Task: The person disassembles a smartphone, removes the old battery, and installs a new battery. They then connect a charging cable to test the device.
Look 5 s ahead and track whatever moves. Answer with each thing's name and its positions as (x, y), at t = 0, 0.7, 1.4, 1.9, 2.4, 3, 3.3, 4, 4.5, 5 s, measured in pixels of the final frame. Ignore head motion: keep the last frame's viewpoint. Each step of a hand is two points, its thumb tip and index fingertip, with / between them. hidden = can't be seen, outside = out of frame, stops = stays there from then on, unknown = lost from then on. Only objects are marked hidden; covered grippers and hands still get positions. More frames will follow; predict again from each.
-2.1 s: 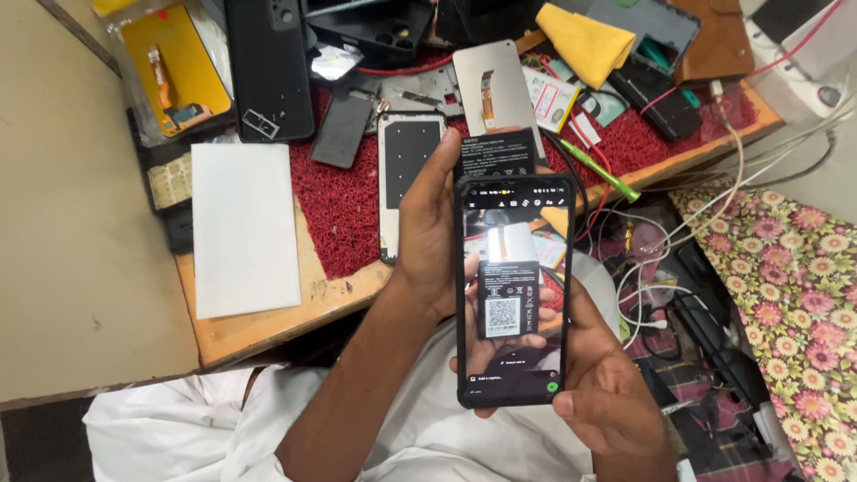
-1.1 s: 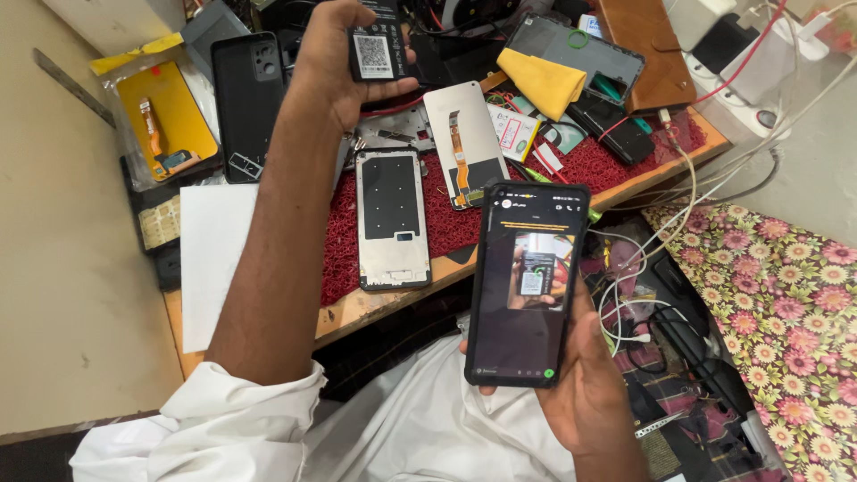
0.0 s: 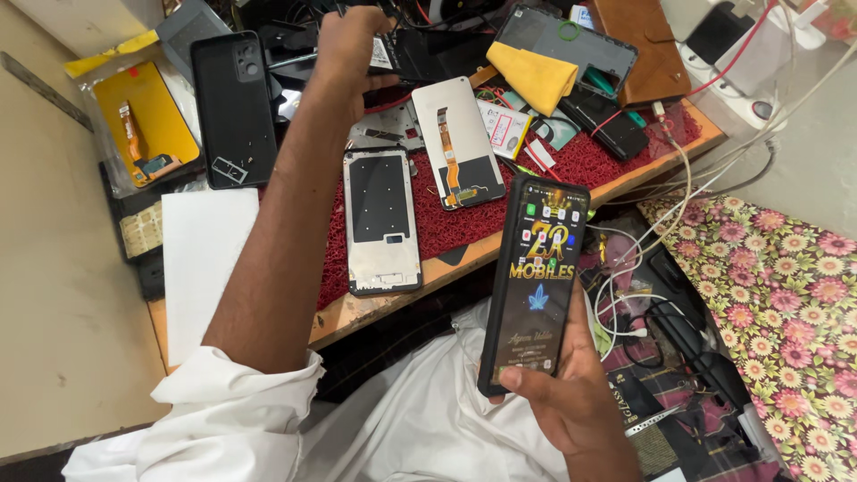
smartphone in black case with lit screen: (536, 284) (541, 284) (503, 289) (508, 297) (507, 302) (506, 299) (498, 295) (499, 302) stops
left hand: (382, 22)/(368, 20) (351, 38)/(358, 28) (439, 261)/(483, 237) (450, 271)/(493, 244) (449, 273)/(494, 255) (446, 269)/(491, 253) (439, 269)/(480, 256) (437, 273)/(484, 263) (440, 275)/(487, 267) (441, 276)/(488, 269)
right hand: (506, 373)/(548, 265) (527, 377)/(562, 266) (570, 339)/(564, 246) (564, 291)/(576, 227) (535, 300)/(569, 235) (528, 338)/(591, 246) (480, 380)/(576, 269) (524, 351)/(522, 283) stops

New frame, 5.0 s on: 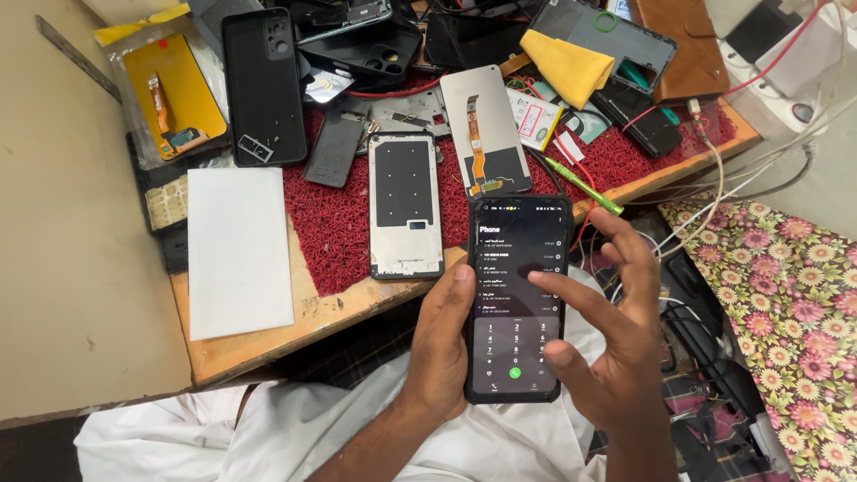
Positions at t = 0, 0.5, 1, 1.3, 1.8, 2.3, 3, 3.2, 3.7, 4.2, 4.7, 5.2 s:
smartphone in black case with lit screen: (518, 299) (511, 295) (512, 296) (511, 295) (504, 294) (499, 294) hidden hidden hidden hidden hidden hidden
disassembled phone frame: (406, 205) (406, 205) (406, 205) (406, 205) (406, 205) (406, 205) (406, 205) (406, 205) (406, 205) (406, 205) (405, 203) (440, 191)
left hand: (458, 266)/(506, 262) (455, 263)/(500, 258) (454, 263)/(500, 259) (452, 265)/(499, 260) (446, 268)/(490, 258) (438, 268)/(479, 256) (266, 249)/(351, 246) (299, 172)/(371, 174) (408, 62)/(438, 119) (430, 133)/(437, 164) (440, 153)/(442, 172) (421, 147)/(451, 172)
right hand: (541, 344)/(538, 276) (588, 348)/(584, 287) (529, 344)/(534, 271) (549, 350)/(575, 266) (549, 339)/(586, 268) (588, 325)/(529, 290) (514, 372)/(444, 373) (515, 366)/(458, 362) (523, 265)/(510, 232) (549, 148)/(593, 79) (510, 200)/(519, 170) (540, 188)/(538, 143)

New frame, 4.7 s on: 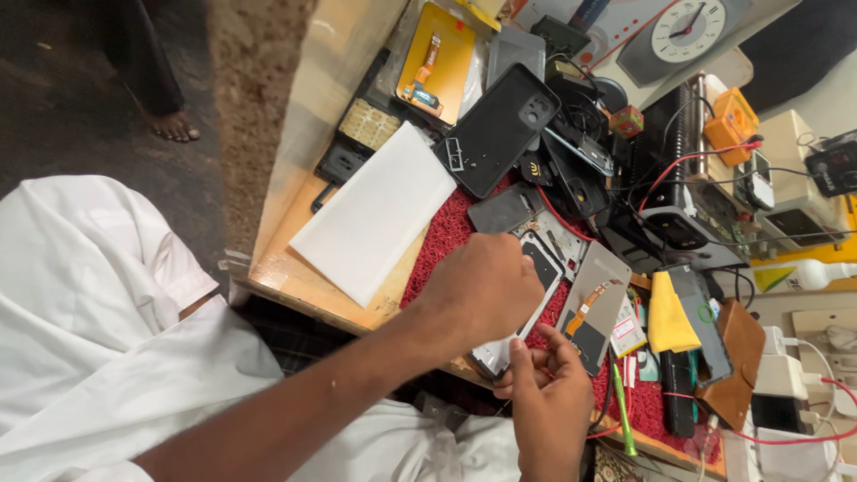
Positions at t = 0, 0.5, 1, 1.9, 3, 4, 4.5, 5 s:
disassembled phone frame: (522, 305) (533, 313) (502, 279) stops
replacement display with yellow film: (437, 63) (437, 63) (437, 63) hidden (471, 39) (549, 296) (544, 299) (559, 323)
left hand: (524, 272)/(506, 282) (509, 251)/(505, 286) (483, 198)/(549, 239) (484, 223)/(547, 269) (473, 217)/(536, 252) (526, 289)/(525, 263) (521, 293)/(514, 261) (516, 277)/(518, 260)
right hand: (517, 344)/(537, 327) (550, 359)/(571, 326) (555, 339)/(565, 315) (490, 97)/(496, 87) (487, 29)/(479, 46) (521, 344)/(593, 291) (537, 355)/(600, 310) (581, 335)/(563, 305)

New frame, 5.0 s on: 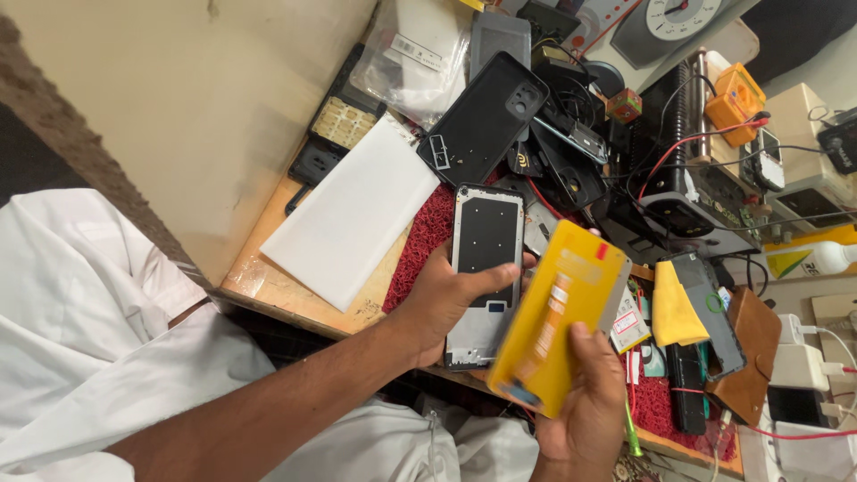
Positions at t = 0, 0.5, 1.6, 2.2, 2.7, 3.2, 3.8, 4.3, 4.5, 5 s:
disassembled phone frame: (485, 277) (482, 275) (495, 281) (505, 288) (507, 288) (521, 299) (534, 302) (544, 307) stops
replacement display with yellow film: (558, 319) (643, 333) (622, 334) (634, 344) (637, 336) (595, 316) (549, 297) (558, 296) stops
left hand: (513, 273)/(516, 255) (440, 208)/(515, 234) (469, 227)/(506, 244) (487, 237)/(509, 228) (488, 239)/(508, 228) (514, 257)/(524, 229) (527, 277)/(539, 231) (551, 311)/(561, 240) (559, 317)/(569, 248) (554, 305)/(568, 252)
right hand: (585, 330)/(566, 299) (682, 350)/(649, 298) (603, 349)/(632, 340) (626, 358)/(657, 353) (624, 362)/(651, 343) (578, 337)/(610, 320) (516, 330)/(562, 297) (532, 344)/(569, 302) (539, 353)/(573, 305) (533, 346)/(566, 301)

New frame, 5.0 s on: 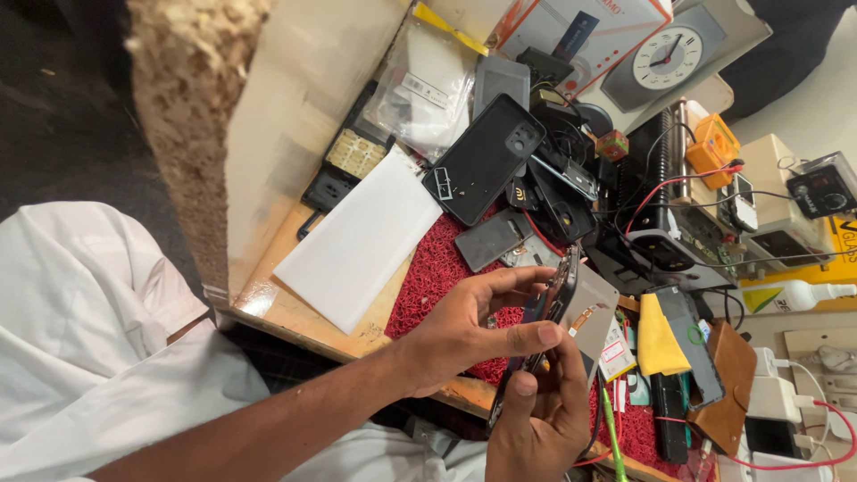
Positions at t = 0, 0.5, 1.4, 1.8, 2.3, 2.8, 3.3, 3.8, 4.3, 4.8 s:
disassembled phone frame: (534, 335) (525, 336) (537, 334) (542, 340) (539, 344) (544, 351) (531, 352) (521, 345) (532, 345) (522, 345)
left hand: (546, 333)/(559, 280) (551, 321)/(546, 279) (517, 299)/(531, 311) (518, 304)/(546, 299) (540, 300)/(548, 305) (538, 309)/(550, 310) (524, 306)/(534, 309) (511, 293)/(529, 295) (514, 299)/(535, 302) (511, 298)/(527, 296)
right hand: (524, 372)/(556, 328) (522, 353)/(547, 317) (603, 347)/(559, 305) (565, 384)/(535, 330) (570, 385)/(552, 343) (567, 393)/(573, 342) (528, 383)/(544, 332) (501, 376)/(533, 329) (515, 379)/(543, 337) (508, 373)/(535, 329)

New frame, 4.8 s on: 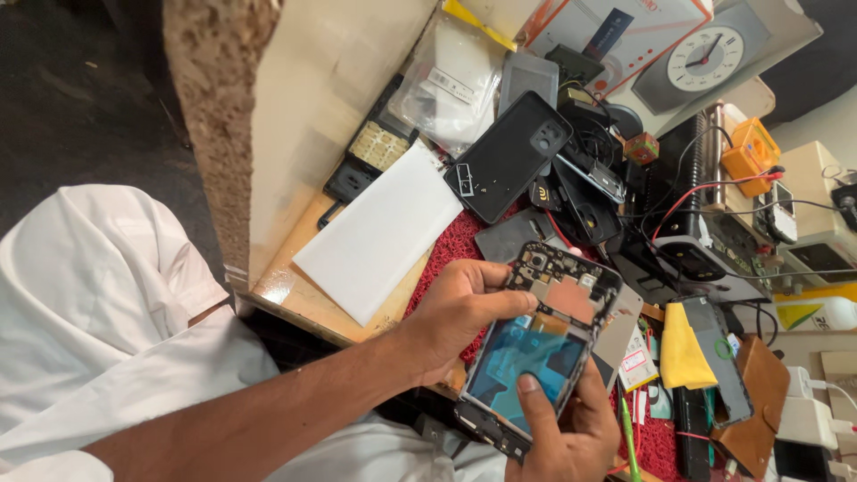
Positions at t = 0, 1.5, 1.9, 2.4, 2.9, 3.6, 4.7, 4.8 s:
disassembled phone frame: (538, 349) (529, 318) (513, 321) (499, 303) (491, 291) (491, 295) (497, 298) (497, 299)
white phone battery with yellow edges: (637, 361) (637, 361) (637, 361) (637, 361) (637, 361) (638, 360) (662, 388) (652, 387)
left hand: (530, 300)/(546, 299) (526, 299)/(547, 283) (517, 280)/(531, 292) (500, 264)/(520, 275) (490, 258)/(523, 275) (494, 263)/(523, 274) (503, 266)/(530, 277) (501, 267)/(529, 275)
right hand: (523, 377)/(553, 334) (522, 369)/(593, 318) (511, 367)/(578, 313) (515, 353)/(543, 314) (562, 353)/(575, 329) (620, 377)/(654, 339) (680, 367)/(633, 337) (679, 370)/(618, 336)

